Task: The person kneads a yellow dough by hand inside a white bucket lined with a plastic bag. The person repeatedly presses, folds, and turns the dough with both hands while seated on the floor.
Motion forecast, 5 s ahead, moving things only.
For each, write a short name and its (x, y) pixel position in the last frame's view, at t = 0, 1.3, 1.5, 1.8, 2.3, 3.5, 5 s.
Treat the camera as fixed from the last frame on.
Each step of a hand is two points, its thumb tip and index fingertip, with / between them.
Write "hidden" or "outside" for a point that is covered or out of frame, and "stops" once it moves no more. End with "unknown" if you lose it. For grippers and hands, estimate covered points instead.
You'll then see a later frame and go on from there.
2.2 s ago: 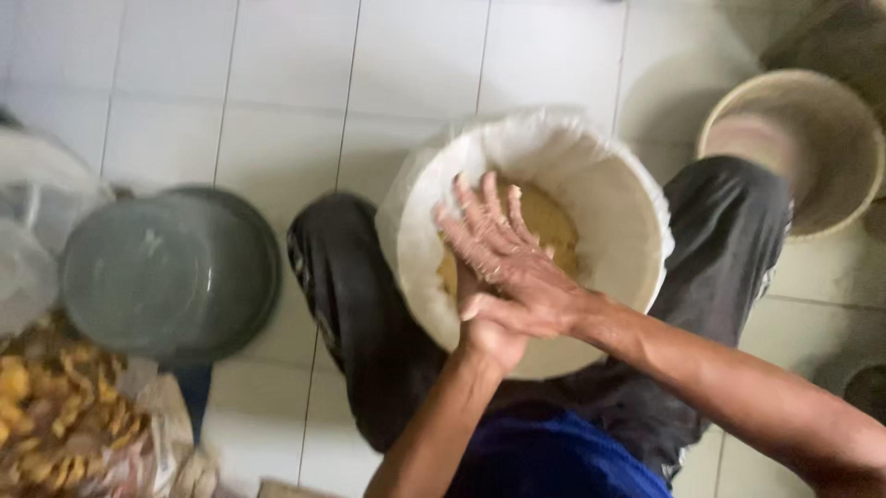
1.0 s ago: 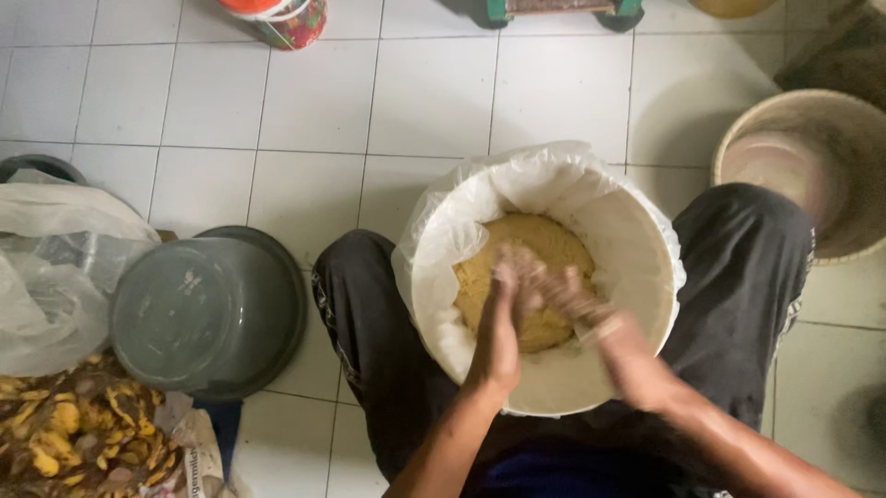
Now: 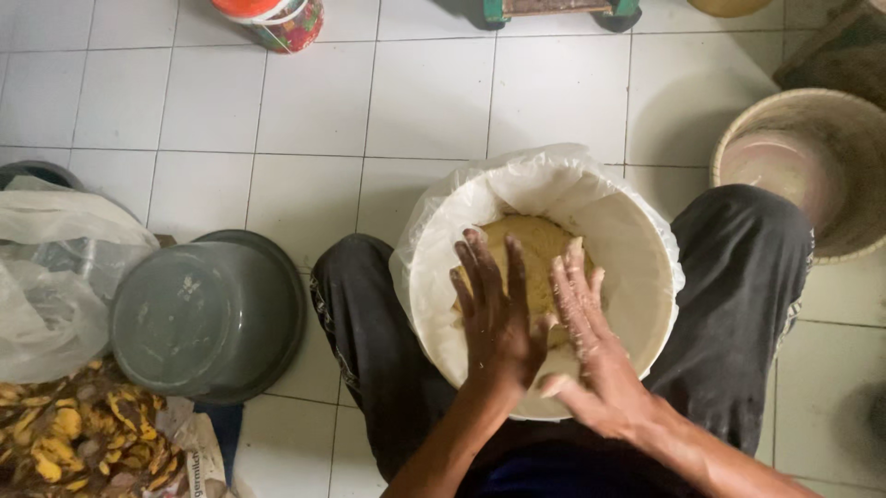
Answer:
left hand: (539, 309)/(506, 240) (561, 372)/(553, 300) (508, 339)/(559, 314) (553, 393)/(586, 303) (537, 357)/(523, 244) (592, 429)/(588, 283) (562, 364)/(538, 248)
right hand: (547, 393)/(563, 273) (674, 270)/(541, 257) (673, 276)/(549, 256) (671, 310)/(574, 277) (621, 343)/(555, 261) (627, 290)/(549, 280) (716, 257)/(561, 217)

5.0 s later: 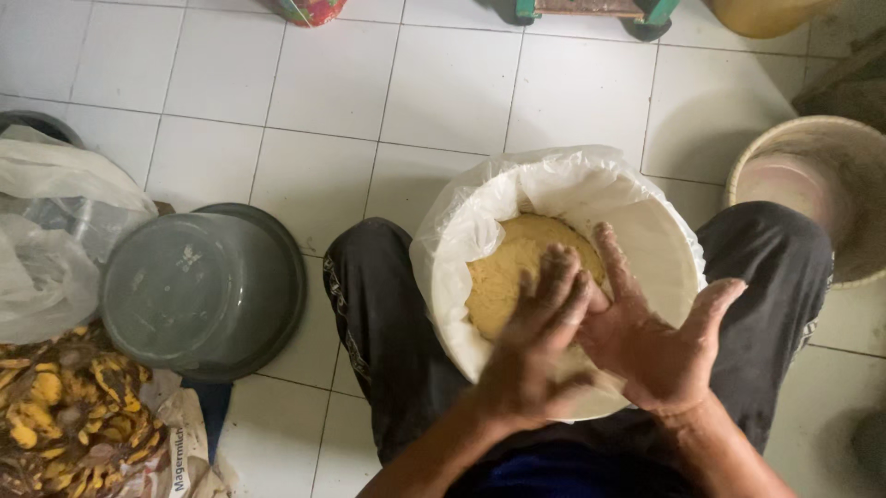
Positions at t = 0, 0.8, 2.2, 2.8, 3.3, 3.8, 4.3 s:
left hand: (596, 376)/(573, 256) (609, 366)/(572, 264) (537, 337)/(571, 274) (610, 438)/(601, 304) (607, 388)/(572, 298) (592, 355)/(566, 261) (579, 333)/(561, 266)
right hand: (743, 280)/(594, 227) (738, 337)/(618, 236) (716, 327)/(583, 274) (562, 370)/(578, 233) (552, 302)/(537, 254) (567, 329)/(543, 277) (580, 337)/(541, 300)

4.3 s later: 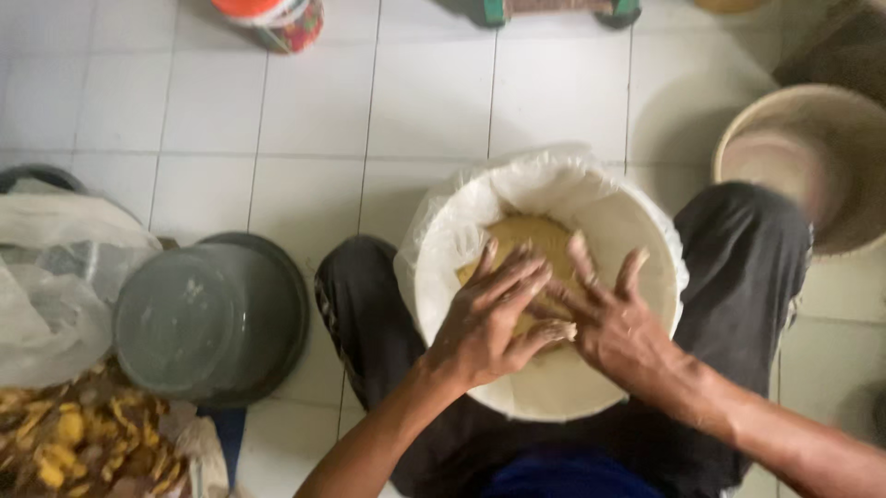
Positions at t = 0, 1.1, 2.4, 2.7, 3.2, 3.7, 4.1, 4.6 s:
left hand: (562, 333)/(541, 268) (444, 280)/(537, 289) (569, 322)/(577, 267) (565, 325)/(561, 257) (499, 289)/(547, 246) (581, 348)/(565, 245) (586, 343)/(563, 252) (585, 341)/(565, 248)
right hand: (572, 335)/(530, 302) (566, 446)/(516, 344) (677, 357)/(614, 228) (661, 355)/(612, 227) (720, 286)/(592, 220) (663, 329)/(605, 213) (644, 346)/(613, 228) (639, 339)/(612, 215)

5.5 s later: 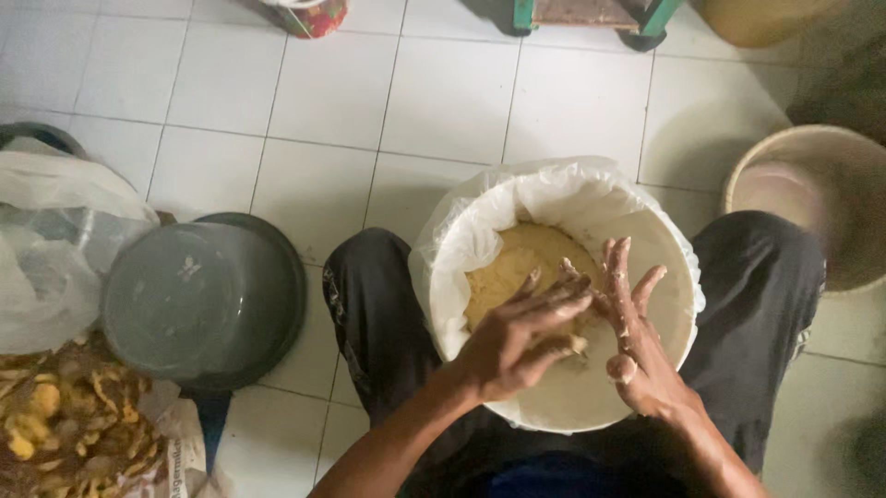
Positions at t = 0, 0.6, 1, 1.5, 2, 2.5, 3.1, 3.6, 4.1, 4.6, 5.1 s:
left hand: (588, 348)/(597, 297) (550, 300)/(562, 283) (465, 252)/(545, 254) (609, 409)/(598, 295) (580, 383)/(589, 293) (618, 452)/(627, 346) (585, 427)/(619, 337) (576, 378)/(581, 288) (598, 388)/(619, 331) (563, 338)/(606, 308) (584, 328)/(585, 274)
right hand: (638, 367)/(627, 245) (606, 414)/(623, 255) (748, 368)/(627, 232) (659, 375)/(626, 241) (658, 389)/(626, 236) (682, 358)/(615, 244) (616, 403)/(600, 253) (556, 396)/(566, 272) (573, 381)/(611, 237) (553, 362)/(621, 234) (554, 348)/(580, 253)

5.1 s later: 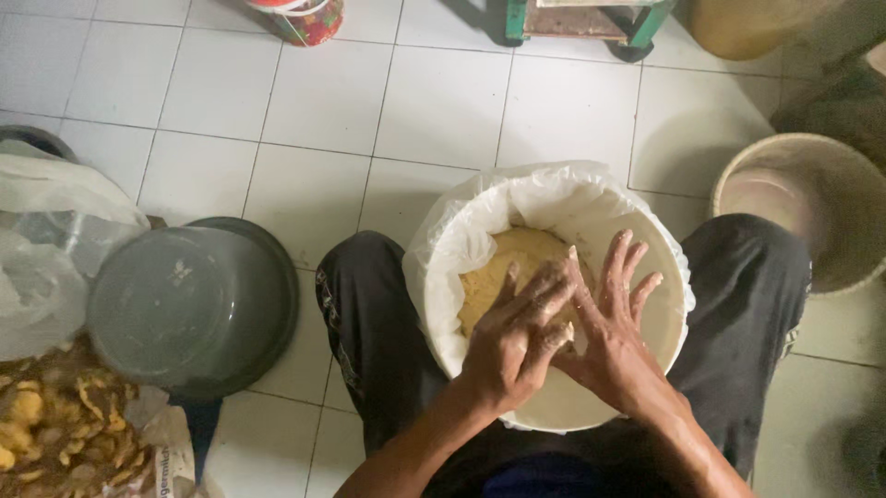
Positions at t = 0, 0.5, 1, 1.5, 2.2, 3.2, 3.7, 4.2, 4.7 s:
left hand: (576, 332)/(577, 279) (566, 333)/(551, 283) (539, 332)/(543, 275) (476, 286)/(553, 264) (485, 308)/(549, 273) (592, 366)/(579, 290) (597, 346)/(594, 298) (611, 353)/(587, 282) (605, 356)/(582, 294)
right hand: (547, 353)/(572, 258) (558, 341)/(545, 297) (545, 349)/(530, 325) (778, 313)/(663, 240) (766, 302)/(665, 211) (732, 385)/(670, 233) (735, 381)/(677, 234) (700, 386)/(671, 236) (704, 391)/(670, 241)

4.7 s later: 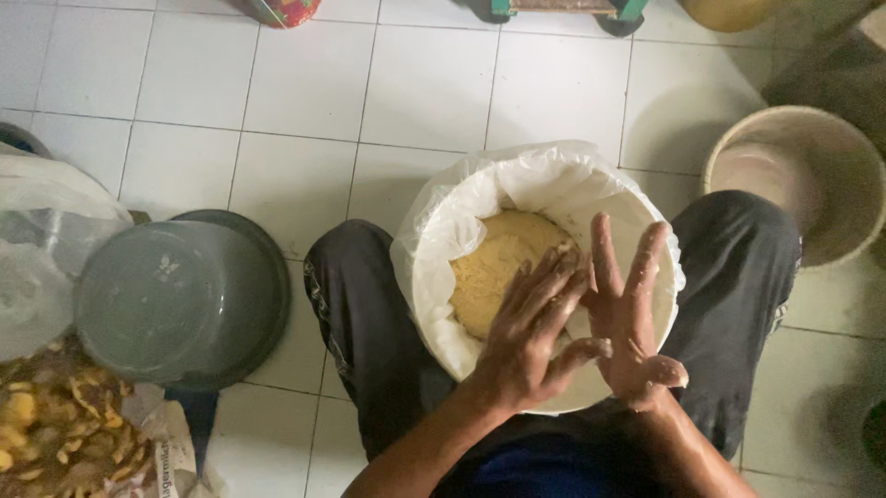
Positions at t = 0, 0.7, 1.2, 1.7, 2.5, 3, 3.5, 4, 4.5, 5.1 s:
left hand: (595, 339)/(572, 277) (516, 353)/(532, 294) (652, 367)/(605, 273) (591, 317)/(590, 256) (593, 322)/(586, 253) (583, 328)/(593, 254) (581, 401)/(591, 290) (559, 350)/(569, 274) (532, 315)/(552, 264) (472, 305)/(543, 325)
right hand: (693, 373)/(660, 221) (769, 264)/(632, 217) (765, 284)/(630, 209) (777, 296)/(654, 213) (764, 306)/(642, 216) (737, 346)/(622, 245) (578, 310)/(571, 245) (571, 318)/(559, 279) (545, 336)/(530, 312) (561, 413)/(517, 376)

